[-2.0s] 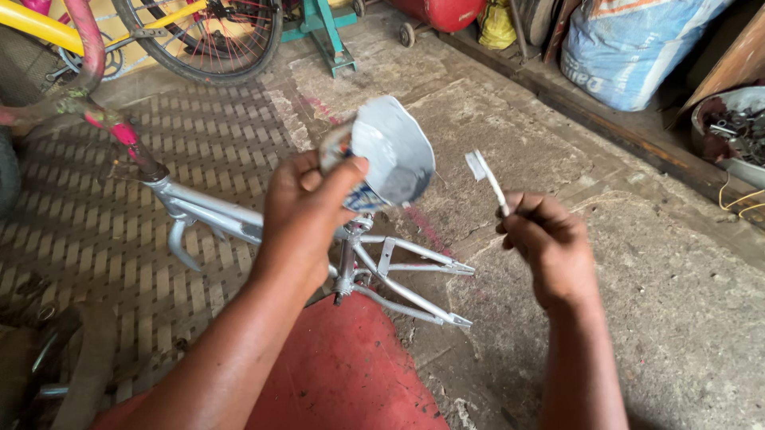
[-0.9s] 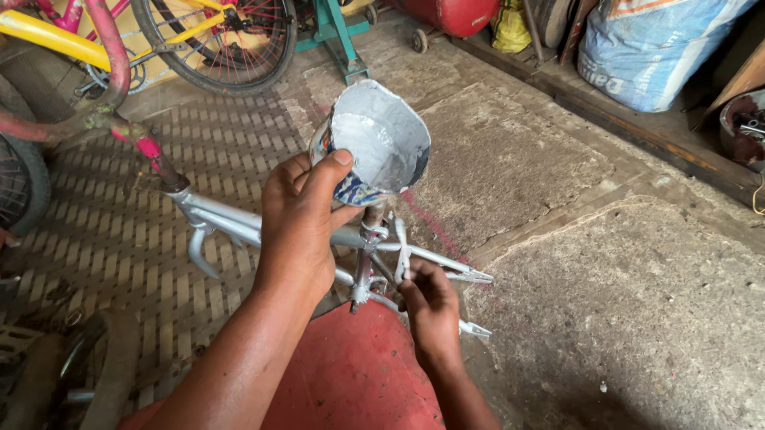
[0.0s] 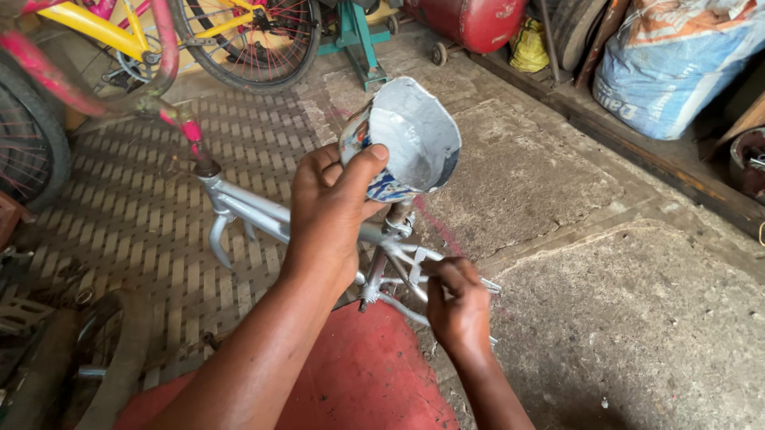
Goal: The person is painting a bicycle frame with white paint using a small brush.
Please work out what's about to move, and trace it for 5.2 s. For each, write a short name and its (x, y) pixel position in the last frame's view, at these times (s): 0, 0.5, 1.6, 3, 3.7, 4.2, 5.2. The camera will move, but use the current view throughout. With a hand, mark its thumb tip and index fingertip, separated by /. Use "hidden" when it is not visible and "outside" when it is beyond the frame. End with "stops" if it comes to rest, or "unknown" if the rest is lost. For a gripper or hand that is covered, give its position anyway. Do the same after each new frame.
cut-open paint tin: (402, 140) (412, 131) (384, 133) (375, 135) (364, 142) (395, 151) (421, 168)
white toothbrush: (423, 275) (415, 250) (417, 254) (445, 247) (439, 232) (461, 254) (446, 270)
left hand: (375, 150)/(359, 147) (383, 145)/(378, 143) (354, 148)/(343, 145) (344, 148)/(333, 148) (329, 156)/(329, 158) (357, 165)/(354, 165) (389, 172)/(384, 173)
right hand: (436, 270)/(426, 267) (438, 259)/(429, 256) (441, 263)/(432, 260) (461, 274)/(458, 266) (451, 258)/(449, 248) (474, 275)/(473, 262) (456, 293)/(455, 282)

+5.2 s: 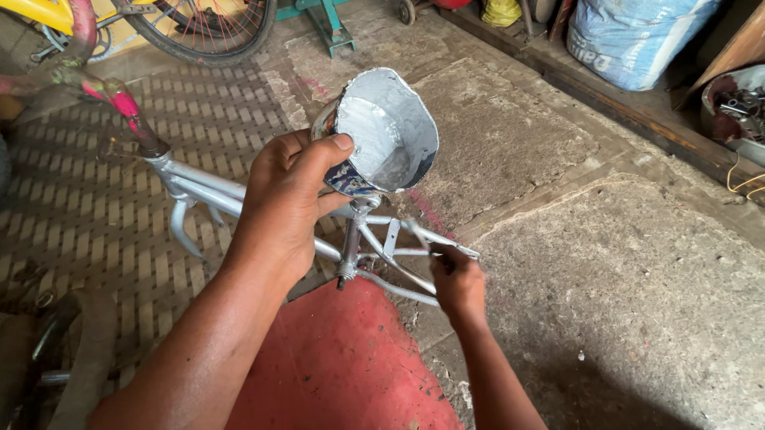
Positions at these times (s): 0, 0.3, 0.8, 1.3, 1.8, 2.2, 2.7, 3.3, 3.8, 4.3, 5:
cut-open paint tin: (377, 133) (380, 134) (380, 133) (384, 128) (379, 133) (375, 132) (379, 137) (411, 159) (412, 158) (415, 176) (320, 222)
white toothbrush: (423, 241) (416, 241) (415, 229) (384, 252) (386, 253) (404, 249) (427, 238) (473, 250) (395, 282) (532, 208) (459, 220)
left hand: (339, 139)/(338, 141) (342, 145)/(335, 140) (342, 142)/(336, 138) (349, 140)/(340, 135) (342, 144)/(333, 140) (339, 146)/(335, 141) (338, 150)/(332, 142) (377, 170)/(361, 159) (385, 167)/(371, 153) (390, 178)/(371, 167) (287, 216)/(276, 198)
right hand: (435, 264)/(433, 253) (426, 265)/(427, 252) (427, 254)/(425, 241) (398, 270)/(394, 259) (396, 262)/(397, 246) (406, 254)/(404, 242) (433, 247)/(427, 238) (479, 270)/(479, 257) (405, 301)/(404, 286) (533, 241)/(534, 223) (483, 252)/(476, 236)

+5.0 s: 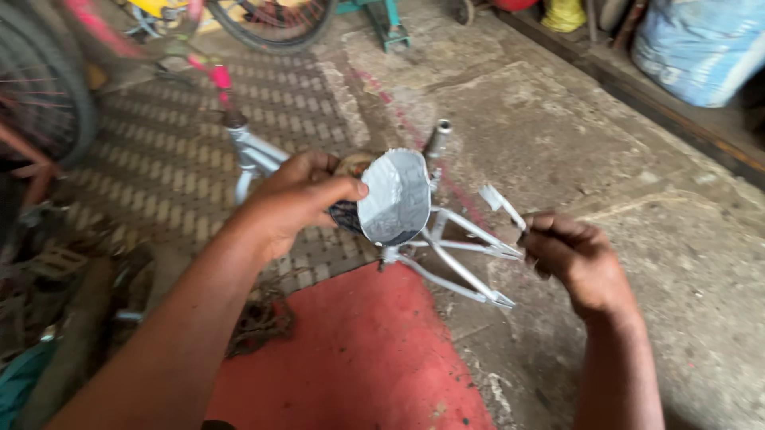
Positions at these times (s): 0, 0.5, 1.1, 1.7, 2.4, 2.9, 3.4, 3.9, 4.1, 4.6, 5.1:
cut-open paint tin: (385, 197) (363, 208) (335, 168) (321, 162) (312, 164) (311, 158) (299, 160) stops
white toothbrush: (509, 211) (458, 243) (415, 271) (393, 268) (399, 267) (414, 249) (415, 247) hidden hidden hidden (409, 248)
left hand: (361, 187)/(347, 173) (351, 205)/(327, 187) (313, 160)/(319, 168) (299, 159)/(297, 163) (289, 160)/(294, 168) (294, 156)/(287, 154) (293, 161)/(302, 162) (295, 160)/(301, 163) (294, 161)/(299, 166) (289, 161)/(295, 165) (291, 163)/(285, 164)
right hand: (530, 243)/(524, 229) (422, 224)/(416, 212) (422, 292)/(420, 279) (387, 281)/(398, 266) (397, 276)/(404, 263) (426, 261)/(422, 251) (431, 261)/(425, 252) (436, 263)/(428, 256) (430, 257)/(423, 252) (436, 263)/(435, 250) (410, 264)/(416, 254)

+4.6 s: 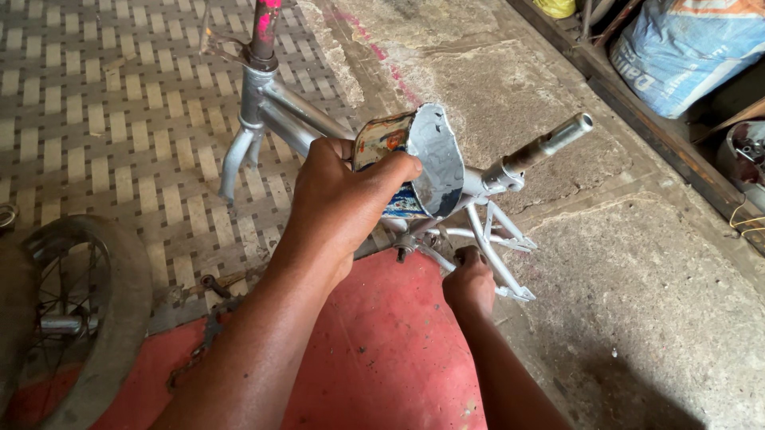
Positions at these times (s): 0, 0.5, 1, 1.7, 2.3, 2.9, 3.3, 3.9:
cut-open paint tin: (411, 161) (416, 164) (431, 139) (392, 250) (396, 322) (391, 324) (390, 322) (392, 314)
white toothbrush: hidden (432, 251) hidden hidden hidden hidden hidden (488, 202)
left hand: (414, 163)/(405, 166) (417, 166)/(392, 163) (418, 131)/(373, 143) (418, 251)/(387, 255) (430, 320)/(397, 324) (422, 326)/(390, 330) (424, 326)/(396, 332) (431, 320)/(402, 321)
right hand: (462, 270)/(459, 254) (436, 269)/(438, 258) (584, 274)/(574, 266) (494, 201)/(476, 183) (471, 210)/(456, 199) (475, 196)/(461, 187) (473, 201)/(459, 189) (498, 203)/(484, 197)

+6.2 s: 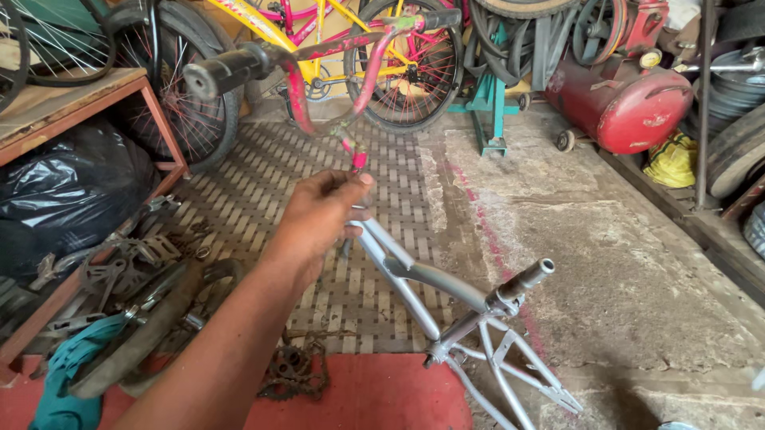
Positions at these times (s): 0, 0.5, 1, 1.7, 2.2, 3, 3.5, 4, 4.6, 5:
white toothbrush: hidden (446, 180) (360, 231) (372, 244) (383, 247) (387, 221) (380, 245) (398, 204) (553, 213) (529, 239)
left hand: (367, 179)/(366, 188) (285, 159)/(287, 168) (260, 178)/(261, 192) (272, 184)/(275, 198) (278, 187)/(282, 201) (286, 189)/(292, 201) (291, 191)/(295, 202) (313, 193)/(316, 204) (370, 125)/(359, 134) (352, 133)/(344, 128)

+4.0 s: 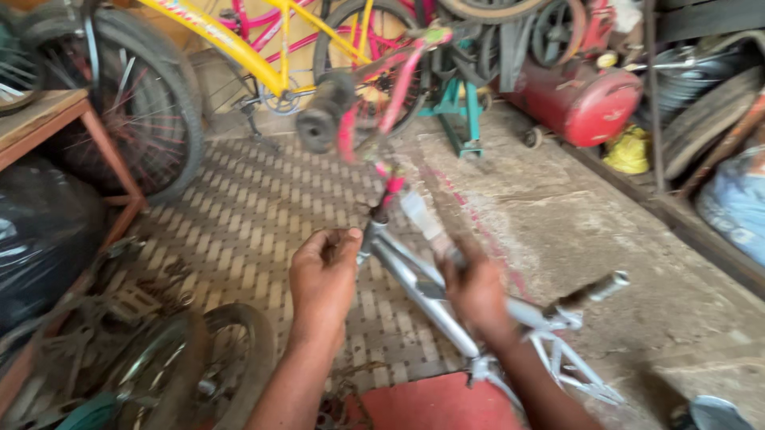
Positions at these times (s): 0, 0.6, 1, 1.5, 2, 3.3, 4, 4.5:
white toothbrush: (433, 232) (594, 227) (575, 256) (656, 162) (574, 182) outside outside outside
silver-white bicycle frame with pink handlebars: (445, 293) (431, 296) (428, 295) (479, 295) (456, 327) (698, 356) (704, 371) (621, 340)
left hand: (357, 233)/(359, 244) (387, 149)/(371, 157) (362, 157)/(350, 152) (425, 173)/(388, 144) (416, 236)/(406, 211) (640, 257)/(619, 252) (608, 218)/(601, 224) (526, 225)/(526, 230)
right hand: (446, 255)/(449, 239) (604, 266)/(605, 269) (591, 294)/(594, 284) (645, 204)/(653, 194) (568, 209)/(570, 200) outside outside outside

